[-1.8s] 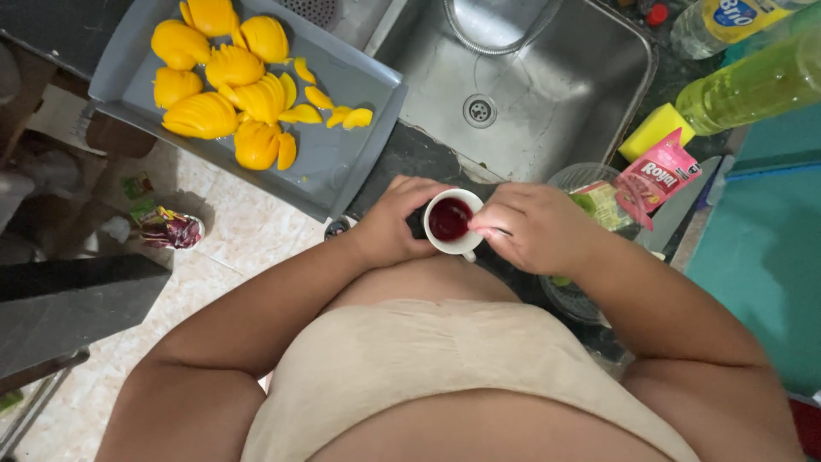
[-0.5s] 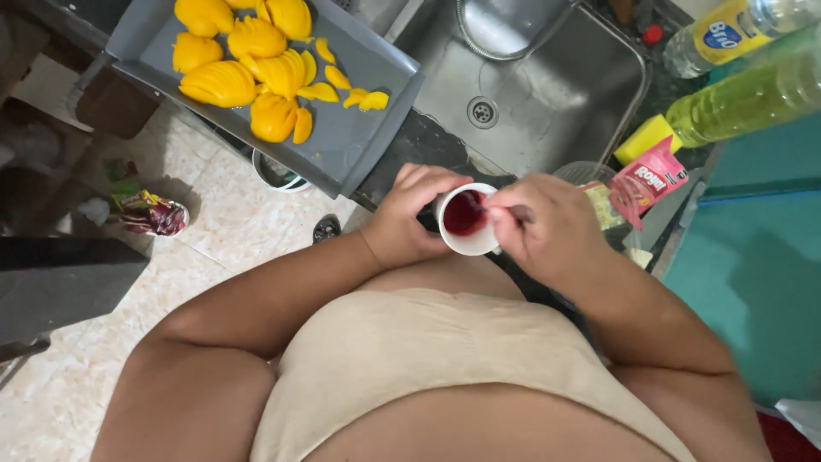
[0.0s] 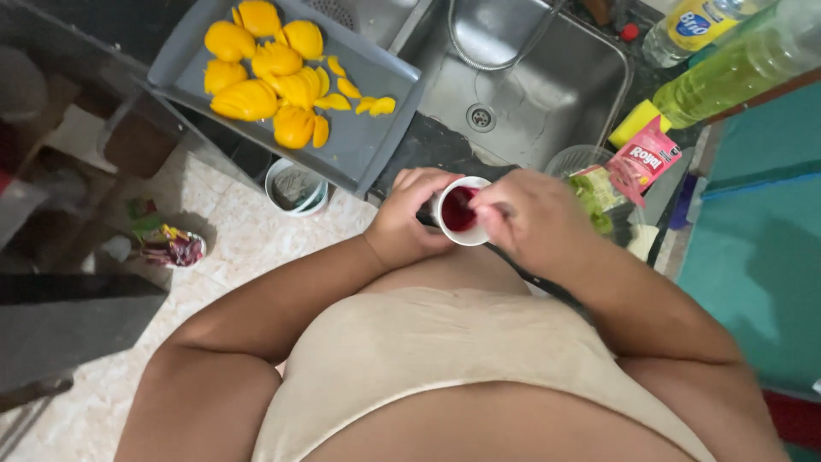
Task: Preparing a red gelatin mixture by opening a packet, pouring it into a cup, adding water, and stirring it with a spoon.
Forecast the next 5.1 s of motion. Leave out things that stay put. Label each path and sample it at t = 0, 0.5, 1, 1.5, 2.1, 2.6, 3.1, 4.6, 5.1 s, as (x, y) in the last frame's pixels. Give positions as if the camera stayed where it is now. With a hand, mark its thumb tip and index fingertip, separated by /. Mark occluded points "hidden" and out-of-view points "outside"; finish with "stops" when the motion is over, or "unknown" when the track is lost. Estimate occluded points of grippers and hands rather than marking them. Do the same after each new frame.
white mug with dark print: (464, 212) (456, 195) (465, 190) (461, 196) (463, 198) (463, 196) (462, 194) (462, 196) (456, 186)
metal spoon: (480, 207) (476, 190) (487, 186) (485, 198) (469, 214) (467, 210) (467, 213) (479, 202) (458, 197)
left hand: (471, 237)/(462, 177) (458, 231)/(458, 170) (463, 220)/(467, 159) (460, 224)/(468, 164) (463, 229)/(469, 170) (464, 228)/(468, 169) (464, 227)/(466, 168) (460, 219)/(465, 162) (455, 211)/(453, 151)
right hand: (483, 213)/(484, 208) (470, 203)/(476, 195) (477, 196)/(482, 191) (475, 210)/(475, 206) (477, 224)/(473, 214) (473, 222)/(471, 213) (473, 225)/(473, 216) (473, 213)/(472, 204) (466, 212)/(462, 202)

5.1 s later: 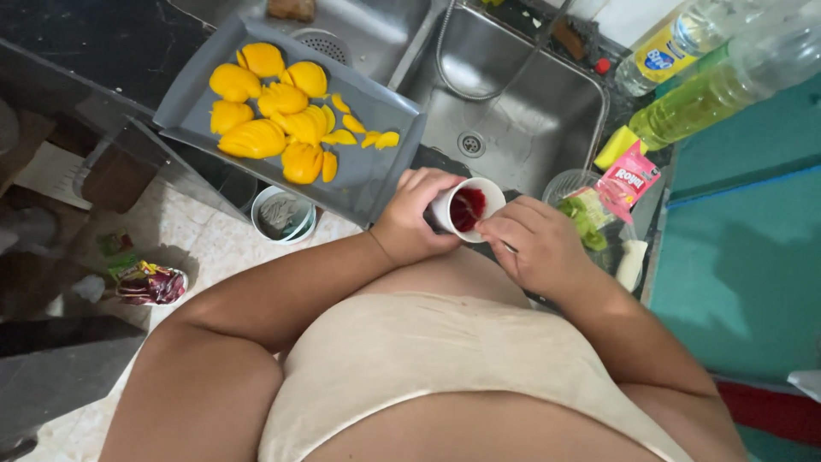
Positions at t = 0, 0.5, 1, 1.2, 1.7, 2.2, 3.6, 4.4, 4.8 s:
white mug with dark print: (470, 210) (471, 214) (464, 201) (464, 201) (466, 182) (465, 193) stops
metal spoon: (477, 222) (491, 222) (501, 180) (486, 191) (500, 159) (497, 172) (501, 170) (499, 168) (501, 184)
left hand: (470, 234)/(465, 178) (470, 236)/(464, 182) (468, 232)/(452, 179) (465, 224)/(454, 179) (472, 209)/(457, 160) (466, 216)/(459, 172) (470, 211)/(456, 161) (471, 205)/(456, 159) (475, 213)/(455, 162)
right hand: (487, 236)/(481, 226) (499, 229)/(493, 224) (550, 112)/(543, 74) outside outside outside (549, 33)/(546, 27) (576, 13)/(563, 15) (521, 173)/(514, 155)

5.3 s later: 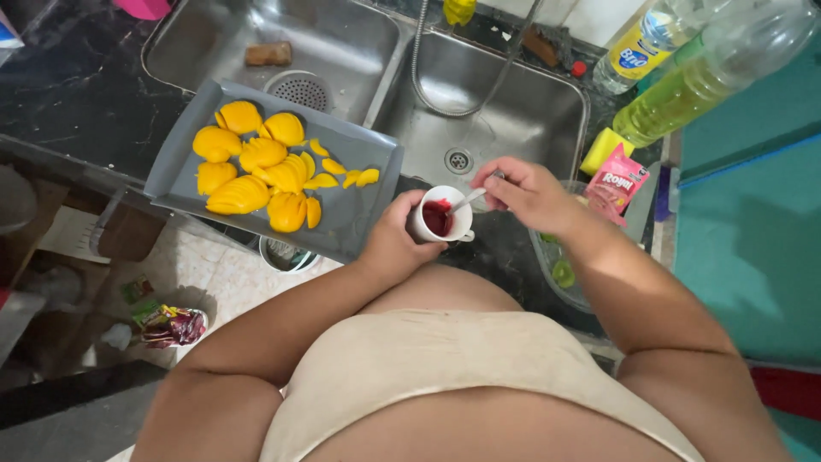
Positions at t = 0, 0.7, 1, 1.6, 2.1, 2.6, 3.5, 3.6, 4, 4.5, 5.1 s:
white mug with dark print: (441, 214) (446, 232) (445, 231) (441, 223) (440, 216) (444, 228) (442, 221) (443, 222) (475, 156) (509, 33) (502, 48)
metal spoon: (467, 200) (459, 230) (460, 230) (455, 222) (453, 228) (460, 229) (465, 237) (458, 236) (501, 158) (532, 22) (516, 33)
left hand: (446, 245)/(430, 196) (447, 256)/(437, 207) (447, 256)/(433, 207) (446, 254)/(426, 204) (447, 252)/(425, 203) (445, 249)/(428, 205) (449, 244)/(424, 201) (452, 243)/(426, 199) (480, 187)/(465, 137) (512, 61)/(500, 24) (506, 73)/(496, 33)
right hand: (480, 193)/(469, 181) (466, 242)/(464, 232) (466, 239)/(464, 229) (466, 227)/(463, 218) (459, 234)/(456, 227) (468, 235)/(466, 229) (487, 239)/(477, 236) (472, 241)/(465, 238) (501, 161)/(502, 160) (534, 20)/(535, 25) (520, 18)/(521, 25)

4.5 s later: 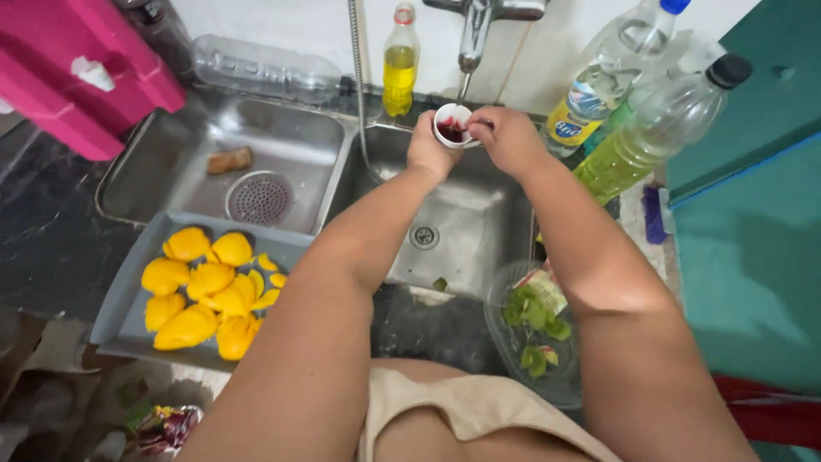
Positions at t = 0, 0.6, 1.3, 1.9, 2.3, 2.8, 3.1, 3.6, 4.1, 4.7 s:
white mug with dark print: (453, 127) (450, 140) (434, 223) (423, 330) stops
metal spoon: (467, 124) (455, 134) (444, 216) (432, 342) (432, 347) (433, 330) (421, 344) (426, 343) (422, 337) (425, 345)
left hand: (460, 152)/(444, 120) (457, 162)/(442, 127) (442, 255)/(427, 204) (430, 365)/(418, 307) stops
right hand: (468, 123)/(471, 126) (456, 122)/(459, 125) (440, 213)/(444, 213) (426, 348)/(431, 337) (426, 352)/(427, 342) (425, 330)/(430, 320) (413, 349)/(418, 339) (419, 348)/(424, 339) (419, 344)/(423, 334) (427, 355)/(430, 346)

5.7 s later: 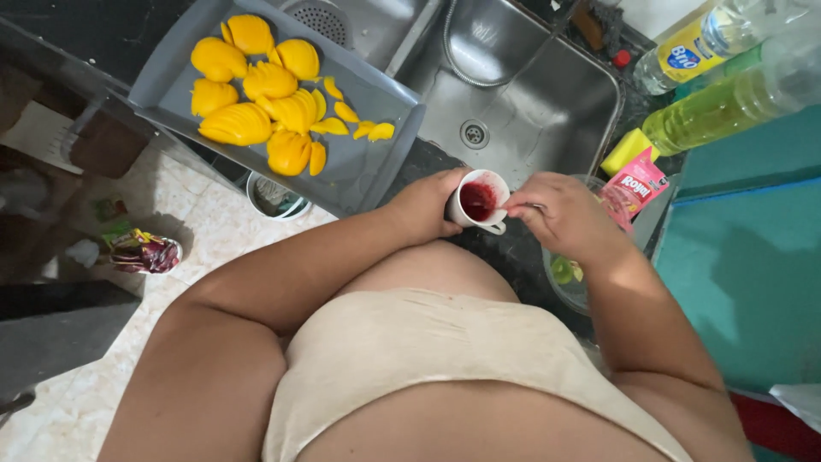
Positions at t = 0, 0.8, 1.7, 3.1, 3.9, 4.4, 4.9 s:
white mug with dark print: (480, 199) (480, 198) (478, 199) (480, 200) (480, 200) (483, 200) (521, 208)
metal spoon: (505, 207) (499, 205) (499, 202) (498, 197) (513, 189) (521, 198) (604, 196)
left hand: (464, 230)/(477, 170) (463, 230)/(477, 172) (466, 229)/(479, 169) (462, 230)/(475, 174) (463, 234)/(474, 177) (469, 230)/(477, 176) (496, 245)/(515, 179)
right hand: (502, 207)/(503, 206) (490, 209)/(491, 205) (496, 198)/(499, 193) (492, 196)/(494, 190) (516, 182)/(512, 186) (527, 184)/(523, 189) (657, 172)/(645, 178)

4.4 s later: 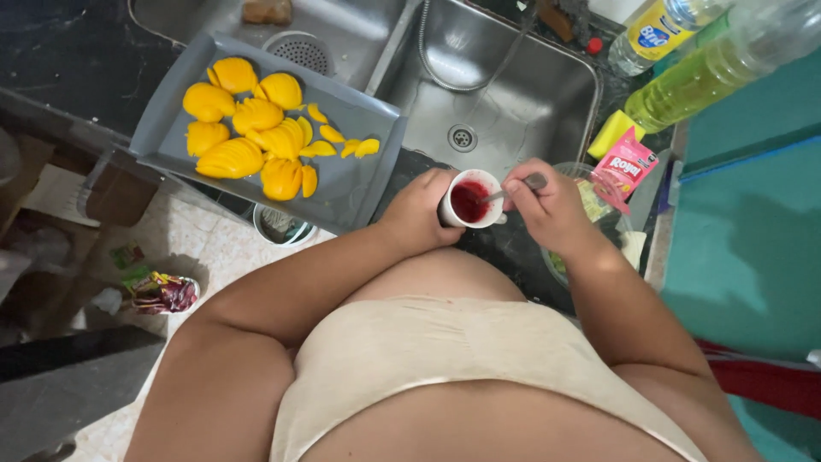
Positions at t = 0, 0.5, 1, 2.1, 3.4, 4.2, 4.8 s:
white mug with dark print: (472, 200) (504, 202) (553, 293) (558, 248) outside outside (508, 55)
metal spoon: (505, 193) (583, 179) (725, 199) (654, 245) outside outside (546, 38)
left hand: (463, 231)/(463, 177) (486, 241)/(494, 175) (523, 318)/(560, 227) (529, 280)/(552, 193) (526, 29)/outside (520, 32)/outside (501, 90)/(495, 43)
right hand: (510, 178)/(506, 184) (630, 150)/(620, 157) (819, 107)/(788, 140) (708, 257)/(669, 245) outside outside (543, 26)/(542, 33)

